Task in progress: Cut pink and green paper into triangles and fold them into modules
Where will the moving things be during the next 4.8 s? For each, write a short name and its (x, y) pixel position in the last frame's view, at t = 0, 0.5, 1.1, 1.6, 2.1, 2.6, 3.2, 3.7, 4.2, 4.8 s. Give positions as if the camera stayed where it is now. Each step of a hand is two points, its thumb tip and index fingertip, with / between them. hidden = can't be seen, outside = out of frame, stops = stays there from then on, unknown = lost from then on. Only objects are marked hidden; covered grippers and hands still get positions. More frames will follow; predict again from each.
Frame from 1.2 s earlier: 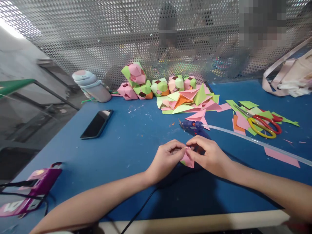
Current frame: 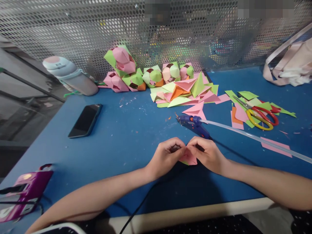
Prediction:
small folded pink and green paper module: (189, 157) (191, 151) (190, 149) (189, 152) (189, 152) (183, 143) (178, 138) (178, 141) stops
blue hot glue gun with long glue stick: (192, 123) (192, 123) (192, 123) (192, 123) (192, 123) (193, 124) (200, 122) (196, 142) stops
left hand: (188, 148)/(186, 152) (188, 143)/(188, 148) (184, 144)/(184, 148) (188, 144)/(188, 148) (190, 144)/(188, 147) (183, 136)/(181, 139) (177, 132)/(176, 134) (177, 134)/(176, 136) stops
right hand: (189, 146)/(189, 152) (193, 145)/(194, 148) (191, 148)/(191, 145) (191, 147)/(193, 150) (192, 145)/(190, 151) (206, 134)/(205, 130) (198, 130)/(196, 129) (197, 148)/(198, 146) (198, 149)/(200, 148) (198, 149)/(200, 149)

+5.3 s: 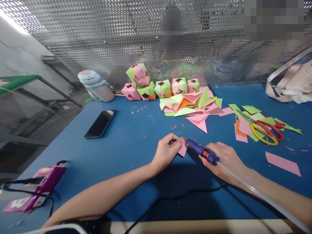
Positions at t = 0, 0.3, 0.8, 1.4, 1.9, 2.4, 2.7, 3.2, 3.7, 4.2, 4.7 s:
small folded pink and green paper module: (182, 148) (182, 146) (163, 129) (142, 158) (142, 183) (105, 175) (129, 183) (168, 188) (171, 192) (174, 164) (187, 132)
blue hot glue gun with long glue stick: (202, 151) (203, 149) (191, 124) (138, 111) (135, 115) (135, 116) stops
left hand: (181, 142)/(180, 144) (180, 141)/(179, 143) (163, 123)/(161, 126) (143, 149)/(141, 151) (143, 172)/(143, 177) (111, 169)/(108, 173) (132, 174)/(129, 178) (167, 179)/(169, 183) (171, 184)/(173, 188) (174, 157)/(174, 158) (187, 126)/(185, 129)
right hand: (203, 157)/(205, 157) (203, 154)/(206, 155) (188, 131)/(185, 135) (133, 116)/(136, 112) (136, 121)/(139, 117) (127, 128)/(131, 127) (128, 128)/(131, 127) (128, 129)/(131, 128) (128, 128)/(131, 127) (145, 123)/(151, 127) (187, 126)/(188, 127)

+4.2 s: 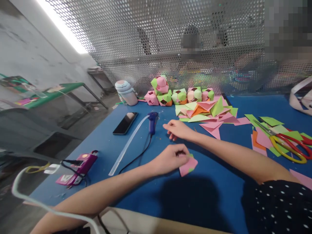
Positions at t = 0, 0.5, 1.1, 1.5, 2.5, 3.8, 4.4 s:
small folded pink and green paper module: (188, 166) (201, 137) (200, 141) (201, 142) stops
left hand: (188, 159)/(188, 161) (201, 132)/(199, 134) (199, 135)/(199, 137) (201, 136)/(201, 137) (202, 136)/(202, 138) (201, 135)/(200, 138) (202, 135)/(202, 134)
right hand: (163, 125)/(167, 130) (201, 132)/(202, 133) (204, 133)/(203, 136) stops

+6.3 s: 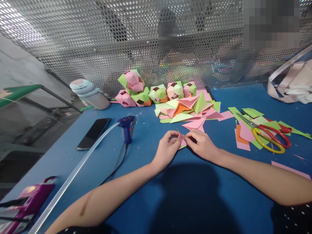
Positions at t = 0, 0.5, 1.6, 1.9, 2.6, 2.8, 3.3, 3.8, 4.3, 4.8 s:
small folded pink and green paper module: (182, 142) (182, 145) (183, 146) (182, 140) (177, 126) (181, 127) stops
creased pink paper sheet: hidden hidden hidden hidden hidden hidden hidden (193, 116) (212, 118) (202, 145)
left hand: (183, 137)/(181, 136) (183, 139)/(183, 141) (182, 138)/(184, 140) (178, 135)/(178, 126) (175, 135)/(179, 129) (178, 138)/(183, 127) (176, 136)/(180, 135) (188, 147)/(195, 144) (201, 144)/(206, 138) (180, 127)/(180, 120)
right hand: (186, 138)/(186, 142) (186, 140)/(186, 144) (186, 139)/(187, 144) (187, 134)/(186, 138) (185, 146)/(178, 146) (184, 147)/(178, 148) (195, 122)/(192, 118) (197, 119)/(196, 121) (221, 123)/(218, 124) (213, 152)/(206, 150)

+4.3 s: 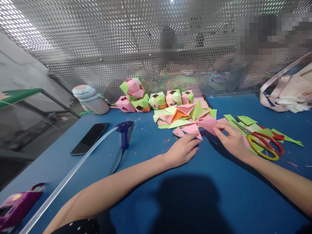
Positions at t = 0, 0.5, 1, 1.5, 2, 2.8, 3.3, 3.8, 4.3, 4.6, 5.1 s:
creased pink paper sheet: (208, 125) (199, 152) (199, 146) (198, 155) (201, 170) (201, 170) (201, 170) (201, 170) (200, 171) (191, 153) (193, 153)
left hand: (198, 150)/(203, 144) (177, 132)/(177, 126) (179, 130)/(181, 123) (194, 151)/(196, 150) (169, 126)/(174, 120) (167, 128)/(172, 121) (166, 126)/(168, 118) (165, 125)/(167, 117) (181, 136)/(184, 136) (178, 135)/(178, 143) (184, 136)/(184, 138)
right hand: (217, 130)/(213, 130) (209, 158)/(203, 156) (209, 153)/(203, 151) (209, 159)/(203, 158) (215, 157)/(205, 149) (188, 121)/(189, 121) (179, 121)/(181, 121) (194, 126)/(193, 127) (202, 159)/(193, 154) (200, 150)/(198, 153) (205, 152)/(199, 151)

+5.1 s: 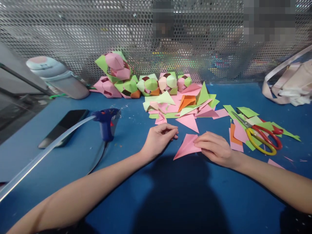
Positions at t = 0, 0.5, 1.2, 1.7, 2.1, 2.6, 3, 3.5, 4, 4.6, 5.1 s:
creased pink paper sheet: (188, 146) (193, 139) (190, 142) (189, 145) (187, 150) (186, 150) (185, 150) (184, 150) (184, 151) (184, 151) (187, 151)
left hand: (178, 129)/(178, 131) (186, 142)/(183, 126) (184, 140)/(183, 141) (179, 138)/(180, 142) (176, 140)/(179, 142) (175, 139)/(179, 142) (175, 140)/(179, 143) (175, 140)/(178, 143) (174, 140)/(178, 142) (175, 140)/(178, 143) (177, 152)/(183, 151)
right hand: (202, 148)/(196, 147) (203, 143)/(197, 140) (197, 142)/(197, 127) (196, 143)/(193, 133) (198, 149)/(188, 149) (193, 155)/(185, 152) (193, 156)/(184, 155) (193, 157)/(185, 155) (193, 158)/(186, 157) (193, 162)/(188, 160) (192, 163)/(187, 160)

